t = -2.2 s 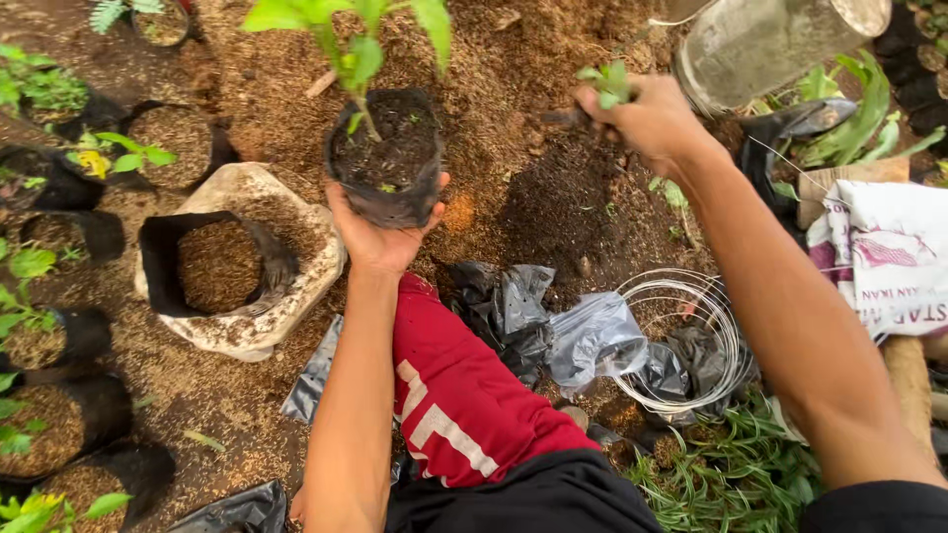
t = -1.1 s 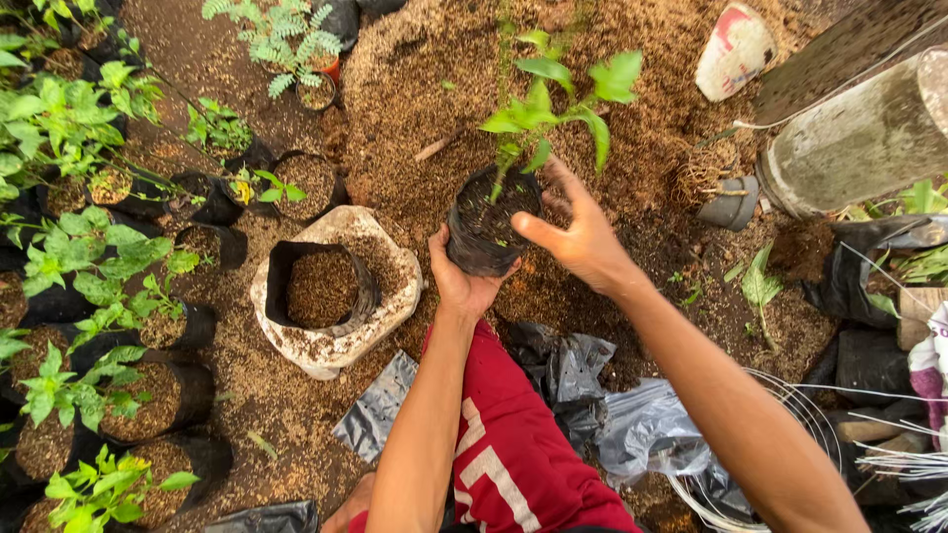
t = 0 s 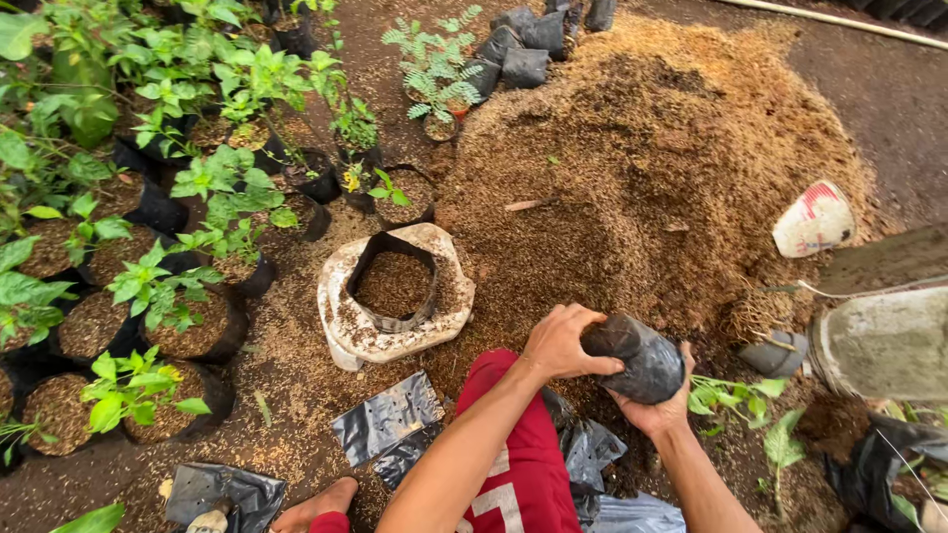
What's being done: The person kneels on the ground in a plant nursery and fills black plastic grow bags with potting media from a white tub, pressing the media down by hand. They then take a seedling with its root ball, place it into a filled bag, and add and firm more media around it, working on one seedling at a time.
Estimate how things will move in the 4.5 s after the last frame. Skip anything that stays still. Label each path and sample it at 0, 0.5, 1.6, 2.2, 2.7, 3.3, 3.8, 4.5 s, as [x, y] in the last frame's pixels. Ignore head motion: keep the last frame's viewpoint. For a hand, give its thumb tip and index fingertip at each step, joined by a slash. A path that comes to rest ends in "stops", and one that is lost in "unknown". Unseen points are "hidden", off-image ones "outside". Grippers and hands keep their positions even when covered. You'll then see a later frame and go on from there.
green seedling with root ball: [674, 378] [658, 359] [682, 344] [760, 399] [646, 363] [703, 328] [705, 320] [695, 314]
small black plastic grow bag: [637, 360] [623, 346] [673, 294] [671, 458] stops
left hand: [616, 369]/[600, 316] [598, 337]/[600, 308] [613, 259]/[615, 243] [591, 454]/[609, 431] [638, 340]/[618, 321] [663, 292]/[685, 299] [667, 296]/[672, 298] [663, 294]/[676, 304]
right hand: [691, 344]/[639, 334] [670, 324]/[616, 311] [729, 357]/[677, 321] [831, 427]/[772, 374] [684, 345]/[667, 326] [701, 331]/[735, 295] [697, 314]/[748, 288] [692, 320]/[753, 300]

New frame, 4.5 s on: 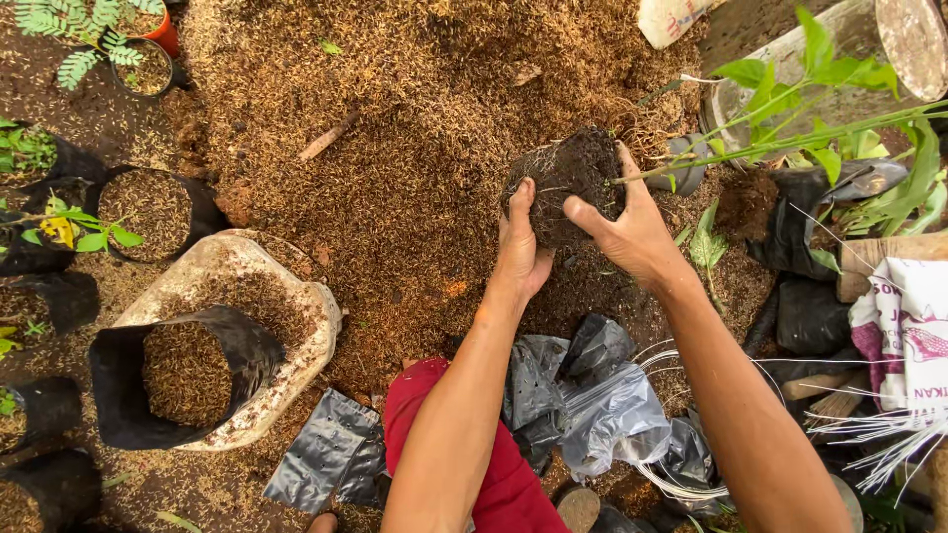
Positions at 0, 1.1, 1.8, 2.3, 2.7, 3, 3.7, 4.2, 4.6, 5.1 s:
green seedling with root ball: [567, 187] [590, 194] [599, 198] [601, 199] [601, 204] [594, 200] [598, 210] [602, 218] [608, 215] [604, 210]
left hand: [522, 180]/[545, 176] [544, 189]/[549, 181] [559, 192]/[552, 177] [553, 195]/[544, 171] [546, 197]/[549, 183] [573, 204]/[552, 177] [572, 205]/[558, 180] [575, 200]/[541, 205] [562, 197]/[583, 199] [575, 202]/[585, 202]
right hand: [563, 208]/[626, 138] [597, 190]/[625, 146] [597, 218]/[649, 143] [596, 225]/[651, 134] [599, 226]/[638, 153] [609, 210]/[647, 165] [635, 215]/[651, 169] [608, 240]/[666, 163] [601, 238]/[647, 170] [615, 219]/[648, 162]

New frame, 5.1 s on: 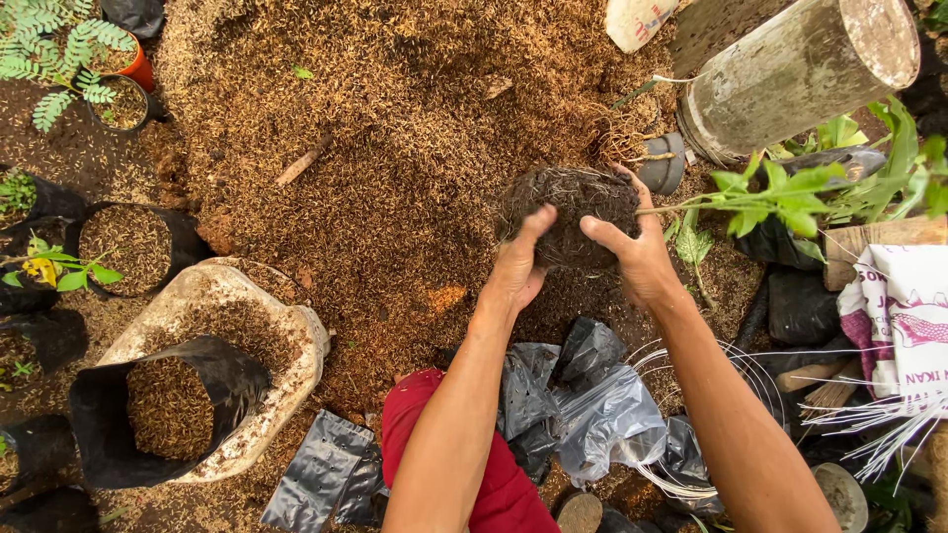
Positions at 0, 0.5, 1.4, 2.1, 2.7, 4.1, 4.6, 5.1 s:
green seedling with root ball: [578, 216] [584, 213] [589, 220] [590, 212] [598, 218] [593, 215] [587, 216] [599, 215]
left hand: [549, 211]/[562, 209] [554, 227]/[560, 201] [548, 209]/[564, 215] [570, 223]/[570, 210] [533, 204]/[544, 204] [548, 211]/[558, 205] stops
right hand: [587, 226]/[618, 167] [605, 212]/[617, 174] [582, 249]/[620, 201] [584, 232]/[633, 174] [599, 233]/[648, 192] [576, 235]/[628, 177] [568, 249]/[648, 162] [599, 226]/[662, 178]

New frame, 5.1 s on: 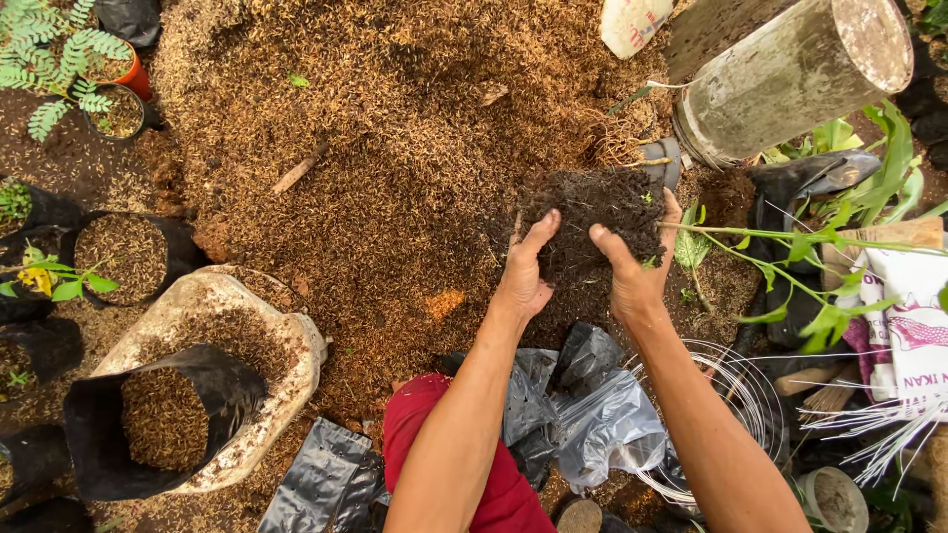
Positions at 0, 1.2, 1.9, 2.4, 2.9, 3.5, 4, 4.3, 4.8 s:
green seedling with root ball: [595, 222] [595, 226] [590, 218] [589, 220] [582, 233] [572, 225] [563, 218] [566, 220] [575, 218]
left hand: [548, 215]/[566, 204] [551, 233]/[552, 202] [548, 228]/[532, 197] [549, 228]/[551, 199] [543, 205]/[565, 205] [532, 207]/[552, 197] [520, 213]/[542, 203] [530, 202]/[556, 196] [528, 211]/[548, 201]
right hand: [596, 233]/[657, 184] [579, 254]/[626, 186] [570, 236]/[617, 182] [571, 233]/[627, 181] [553, 260]/[598, 201] [581, 228]/[592, 183] [569, 223]/[600, 174] [562, 241]/[580, 189] [563, 242]/[595, 180]

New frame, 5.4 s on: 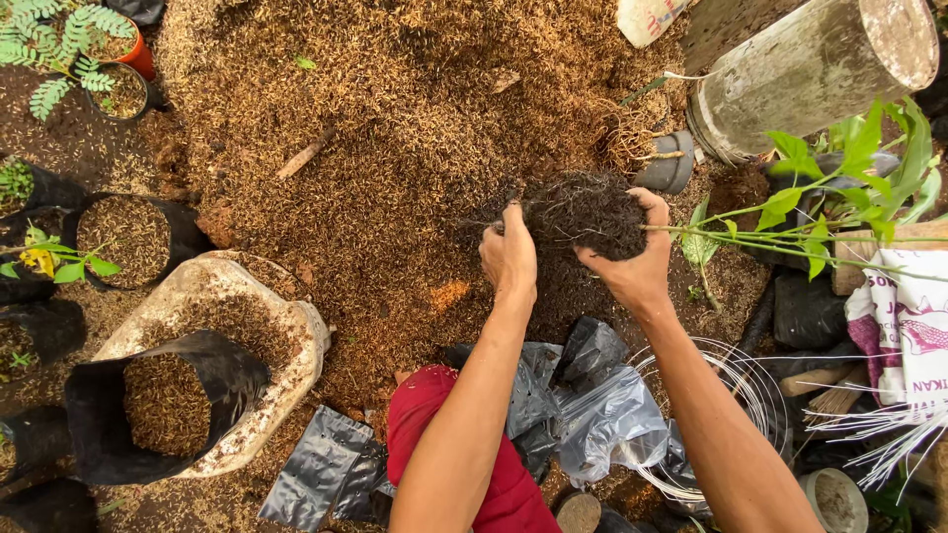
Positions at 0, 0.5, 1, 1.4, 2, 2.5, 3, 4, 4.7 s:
green seedling with root ball: [590, 216] [584, 211] [582, 222] [579, 210] [570, 212] [573, 217] [582, 206] [589, 205] [574, 210]
left hand: [516, 206]/[510, 230] [535, 205]/[547, 194] [550, 202]/[553, 199] [541, 199]/[556, 197] [533, 192]/[567, 192] [528, 203]/[548, 197] [561, 222]/[568, 203] [550, 203]/[566, 214] [522, 195]/[569, 193]
right hand: [581, 249]/[622, 197] [574, 258]/[626, 154] [571, 247]/[600, 194] [566, 236]/[608, 174] [552, 246]/[575, 213] [558, 235]/[574, 182] [599, 203]/[593, 189] [571, 237]/[624, 164] [548, 239]/[604, 158]

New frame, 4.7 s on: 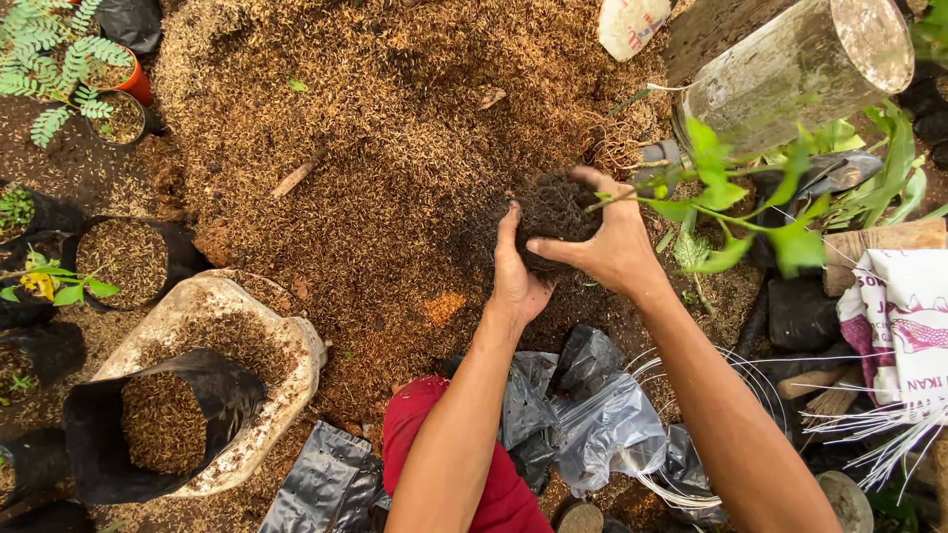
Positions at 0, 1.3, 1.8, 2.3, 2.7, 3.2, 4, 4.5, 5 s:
green seedling with root ball: [560, 219] [573, 216] [577, 230] [587, 233] [586, 236] [544, 200] outside outside outside
left hand: [509, 206]/[556, 203] [528, 214]/[567, 208] [564, 227]/[556, 207] [545, 218]/[547, 204] [527, 214]/[552, 214] [506, 244]/[489, 231] [142, 441]/outside [16, 472]/outside outside
right hand: [536, 248]/[587, 168] [546, 244]/[582, 181] [566, 269]/[581, 193] [573, 265]/[596, 203] [573, 260]/[597, 202] [527, 235]/[541, 171] [9, 481]/outside outside outside

